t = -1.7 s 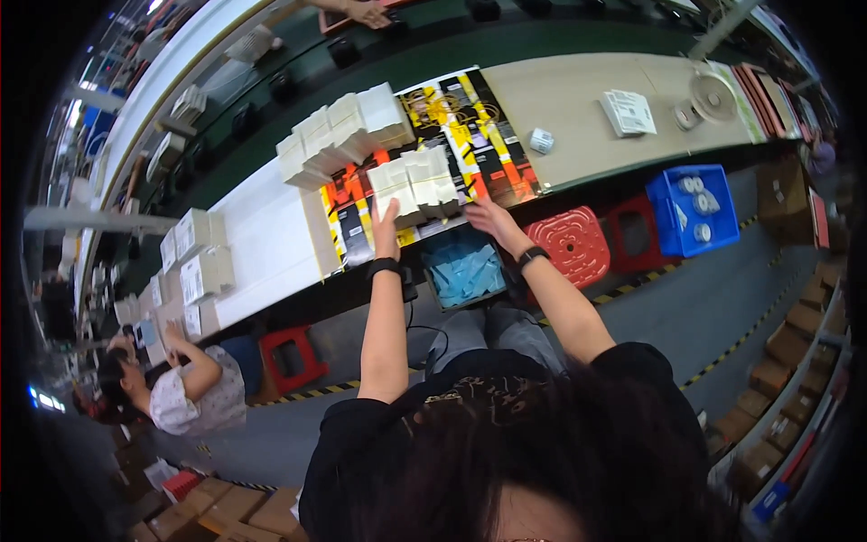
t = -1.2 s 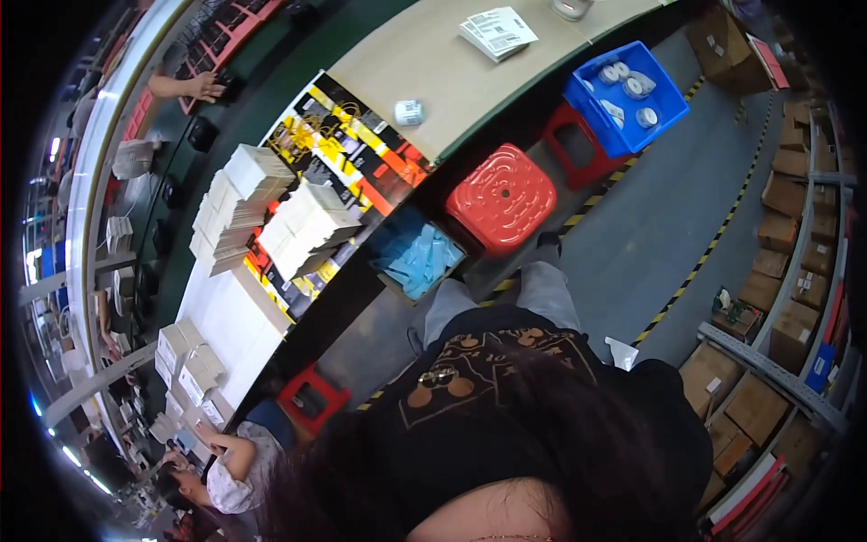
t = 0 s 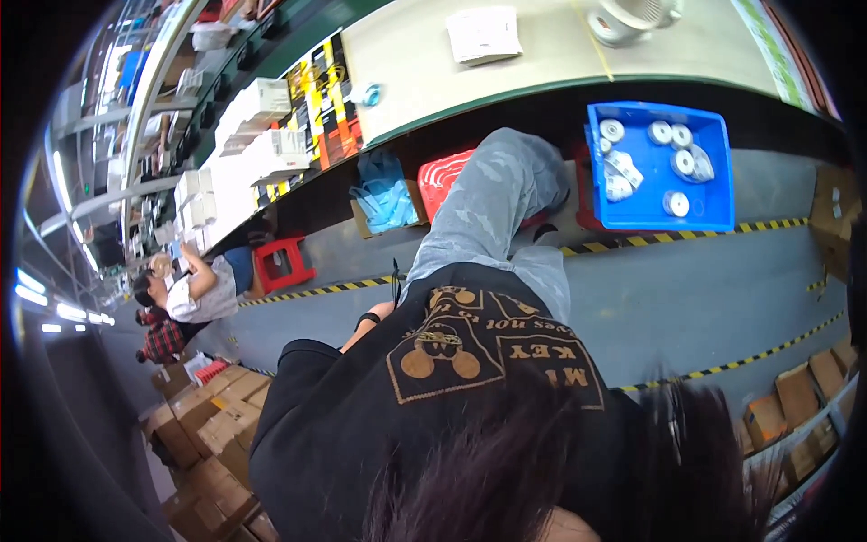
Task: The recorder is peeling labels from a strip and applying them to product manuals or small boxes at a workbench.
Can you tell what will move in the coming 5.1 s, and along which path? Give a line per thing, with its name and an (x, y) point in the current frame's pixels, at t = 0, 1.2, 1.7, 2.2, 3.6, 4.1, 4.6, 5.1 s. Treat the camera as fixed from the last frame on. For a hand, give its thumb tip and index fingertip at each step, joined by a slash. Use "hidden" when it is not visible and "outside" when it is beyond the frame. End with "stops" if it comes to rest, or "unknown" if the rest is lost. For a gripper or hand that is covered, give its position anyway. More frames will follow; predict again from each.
bundle of flat white boxes: (282, 153) (282, 153) (282, 153) (282, 153) (282, 153) (279, 146) (281, 130) (291, 123)
short stack of QR-labelled flat white boxes: (484, 35) (484, 35) (465, 39) (413, 13) (346, 26) (319, 39) stops
yellow rubber band: hidden (273, 154) (273, 154) (273, 154) (273, 154) (277, 152) (281, 129) (307, 104)
left hand: (391, 302)/(394, 303) (339, 127)/(338, 107) (453, 35)/(468, 37) (434, 31)/(415, 13) (265, 144)/(246, 148) (294, 154)/(264, 158) (296, 137)/(259, 142) (306, 128)/(283, 108)
right hand: (587, 344)/(581, 345) (413, 50)/(417, 24) (498, 47)/(520, 37) (442, 33)/(455, 8) (370, 3)/outside outside (283, 119)/(289, 112) (297, 105)/(306, 106)

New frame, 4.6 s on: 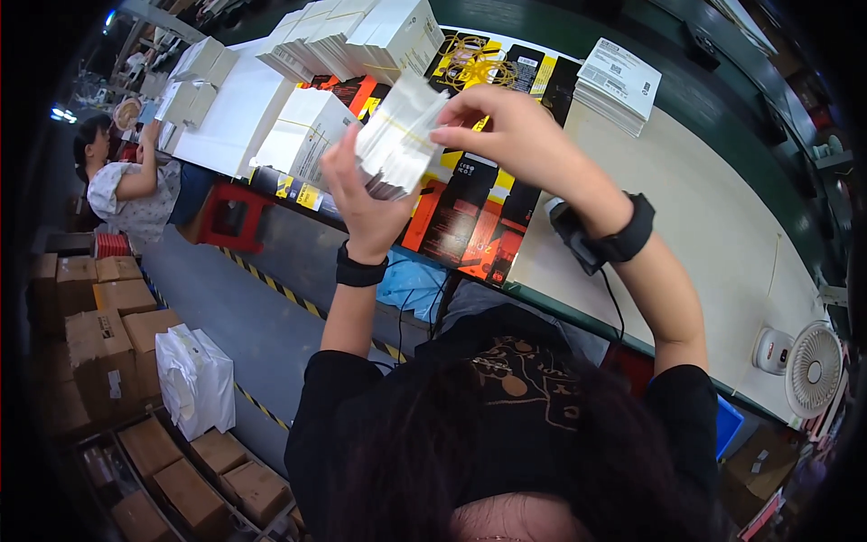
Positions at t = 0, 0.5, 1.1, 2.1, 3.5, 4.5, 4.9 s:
bundle of flat white boxes: (402, 133) (432, 141) (421, 152) (514, 147) (654, 260) (676, 243) (683, 257)
yellow rubber band: (404, 131) (478, 130) (540, 72) hidden hidden hidden hidden
left hand: (414, 168)/(352, 123) (446, 172)/(457, 110) (412, 201)/(384, 138) (462, 186)/(434, 123) (634, 261)/(669, 212) (633, 256)/(680, 202) (601, 165)/(601, 101)
right hand: (443, 132)/(454, 125) (471, 120)/(474, 135) (532, 62)/(535, 79) (616, 220)/(603, 129) (655, 280)/(663, 216) (660, 273)/(699, 212) (708, 281)/(705, 250)

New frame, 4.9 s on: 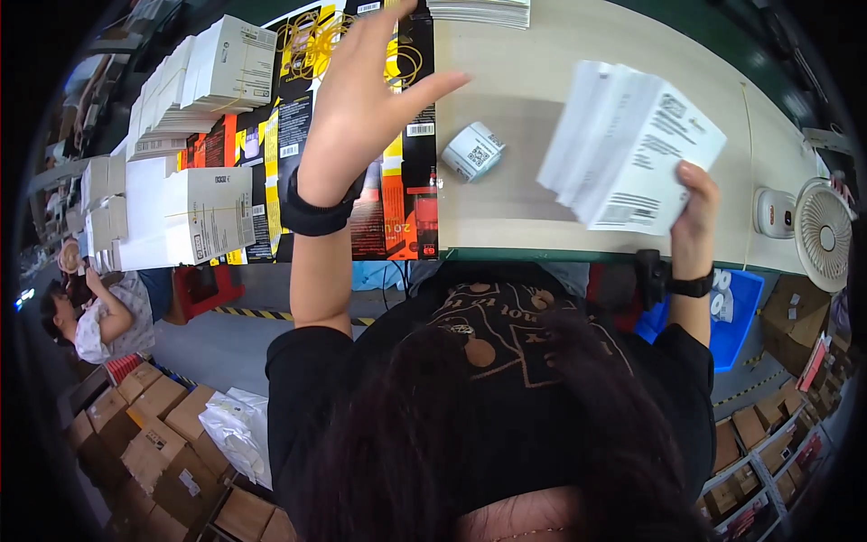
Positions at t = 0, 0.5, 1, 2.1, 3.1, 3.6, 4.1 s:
bundle of flat white boxes: (634, 149) (618, 160) (542, 136) (534, 117) stops
roll of QR code labels: (471, 152) (478, 142) (362, 35) (482, 148) (489, 285) (503, 300) (478, 252)
left hand: (473, 93)/(442, 17) (478, 162)/(467, 105) (382, 8)/outside (487, 184)/(467, 65) (478, 274)/(520, 245) (496, 282)/(519, 249) (446, 224)/(503, 202)
right hand: (674, 169)/(661, 128) (656, 157)/(637, 146) (566, 117)/(553, 106) (521, 167)/(493, 90) (513, 218)/(456, 194) (552, 235)/(444, 222) (526, 230)/(453, 187)

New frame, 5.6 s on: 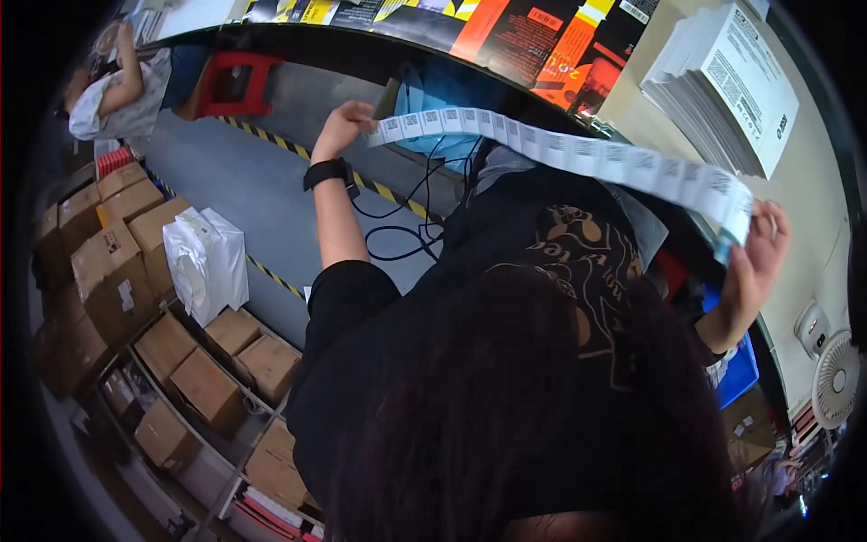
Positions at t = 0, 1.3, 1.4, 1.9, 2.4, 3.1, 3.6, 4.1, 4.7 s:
roll of QR code labels: (596, 157) (565, 147) (564, 143) (608, 166) (638, 176) (663, 167) (677, 217) (659, 214) (666, 213)
left hand: (373, 125)/(373, 111) (493, 127)/(505, 93) (462, 122)/(473, 88) (390, 128)/(392, 103) (641, 206)/(658, 140) (647, 169)/(671, 100) (409, 126)/(417, 101) (547, 184)/(591, 126) (431, 140)/(441, 102)
right hand: (747, 243)/(774, 200) (617, 206)/(622, 137) (628, 202)/(642, 133) (712, 244)/(766, 193) (629, 205)/(657, 125) (672, 214)/(734, 125) (787, 340)/(842, 284) (689, 280)/(731, 189) (755, 313)/(803, 248)

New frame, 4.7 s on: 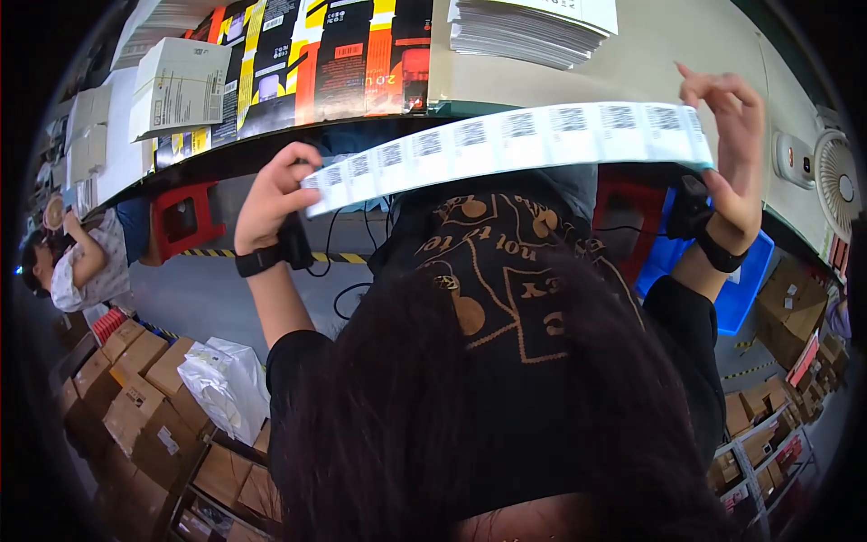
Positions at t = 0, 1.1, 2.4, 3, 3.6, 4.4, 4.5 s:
roll of QR code labels: (535, 138) (547, 132) (562, 151) (591, 157) (420, 166) (488, 170) (487, 171)
left hand: (320, 196)/(318, 161) (295, 172)/(296, 167) (403, 197)/(399, 181) (331, 194)/(320, 183) (364, 211)/(373, 197) (300, 203)/(302, 191) (302, 202)/(304, 192)
right hand: (702, 176)/(707, 74) (798, 217)/(818, 158) (699, 176)/(685, 89) (743, 207)/(744, 129) (599, 202)/(575, 152) (656, 199)/(659, 183) (666, 200)/(672, 185)

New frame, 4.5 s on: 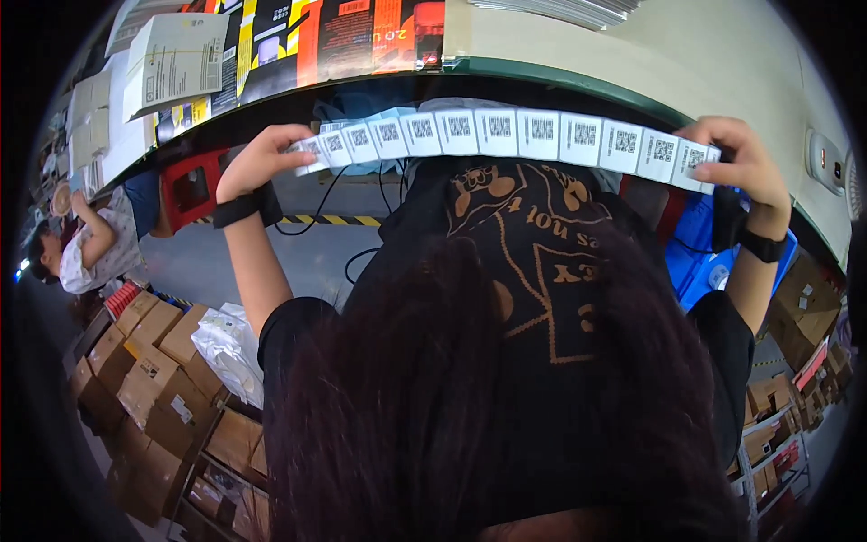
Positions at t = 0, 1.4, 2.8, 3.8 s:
roll of QR code labels: (504, 133) (576, 19) outside outside
left hand: (309, 167)/(311, 156) (586, 29)/outside outside outside
right hand: (697, 179)/(703, 163) (630, 27)/outside outside unknown

